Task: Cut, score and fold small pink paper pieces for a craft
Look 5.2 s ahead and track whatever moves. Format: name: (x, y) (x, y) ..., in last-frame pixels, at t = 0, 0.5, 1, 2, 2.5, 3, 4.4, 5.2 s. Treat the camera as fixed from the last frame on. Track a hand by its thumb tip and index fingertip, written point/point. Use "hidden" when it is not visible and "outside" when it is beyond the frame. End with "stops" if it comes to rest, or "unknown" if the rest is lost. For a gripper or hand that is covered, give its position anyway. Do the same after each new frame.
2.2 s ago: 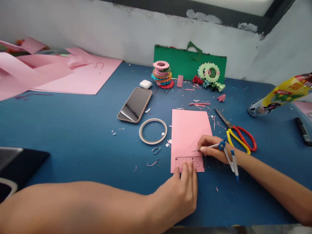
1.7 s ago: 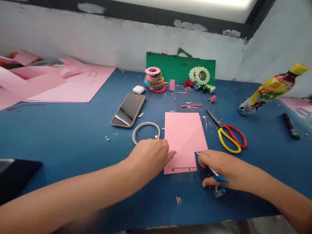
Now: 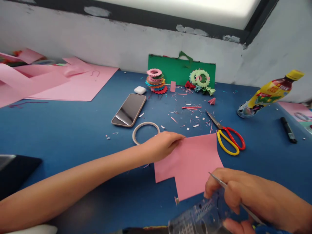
pink paper sheet: (190, 164) (195, 176) stops
blue and silver drawing compass: (249, 213) (201, 176) (200, 177) (199, 176) (199, 176) (199, 176) (165, 149) (175, 147)
clear plastic ruler: (202, 218) (182, 163) (184, 159) (182, 158) (183, 158) (182, 157) (186, 157) (186, 155)
left hand: (177, 140)/(185, 139) (179, 138)/(190, 134) (176, 189)/(183, 174) (176, 185)/(181, 167) (177, 186)/(181, 167) (176, 186)/(181, 168) stops
right hand: (226, 213)/(229, 212) (197, 167)/(195, 170) (190, 163)/(191, 168) (190, 161)/(190, 166) (190, 161)/(191, 166) (190, 161)/(193, 167) (160, 152)/(163, 155) (173, 149)/(175, 153)

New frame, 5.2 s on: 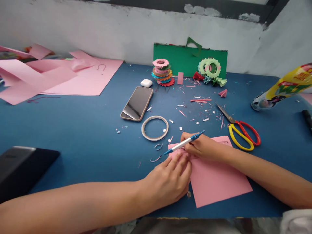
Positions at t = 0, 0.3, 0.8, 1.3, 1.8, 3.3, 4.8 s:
pink paper sheet: (212, 173) (212, 173) (212, 173) (212, 173) (212, 173) (175, 165) (173, 189)
blue and silver drawing compass: (187, 142) (188, 141) (203, 116) (209, 111) (205, 111) stops
clear plastic ruler: (197, 150) (197, 150) (200, 160) (213, 182) (214, 193) (169, 109) (169, 109)
left hand: (189, 178)/(192, 161) (189, 178)/(192, 161) (188, 188)/(194, 174) (188, 193)/(195, 183) (177, 187)/(178, 176) (170, 118)/(169, 121) (180, 150)/(178, 154)
right hand: (184, 144)/(187, 148) (184, 143)/(188, 148) (191, 123)/(191, 132) (202, 122)/(209, 126) (212, 109)/(216, 112) (188, 136)/(183, 133) (187, 150)/(185, 153)

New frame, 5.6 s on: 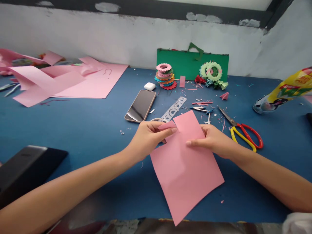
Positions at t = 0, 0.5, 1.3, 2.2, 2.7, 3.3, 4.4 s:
pink paper sheet: (186, 166) (191, 168) (186, 194) (185, 196) (183, 194) (184, 190) (186, 186)
small pink paper piece: (166, 127) (169, 132) (174, 136) (174, 136) (174, 136) (174, 136) hidden
left hand: (177, 130)/(176, 132) (175, 133)/(175, 129) (183, 147)/(181, 151) (182, 149)/(180, 154) (183, 150)/(182, 156) (181, 150)/(169, 158) (182, 141)/(171, 152)
right hand: (187, 143)/(183, 135) (188, 138)/(186, 137) (186, 142)/(187, 148) (187, 145)/(187, 150) (187, 149)/(188, 151) (187, 146)/(191, 151) (184, 149)/(186, 158)

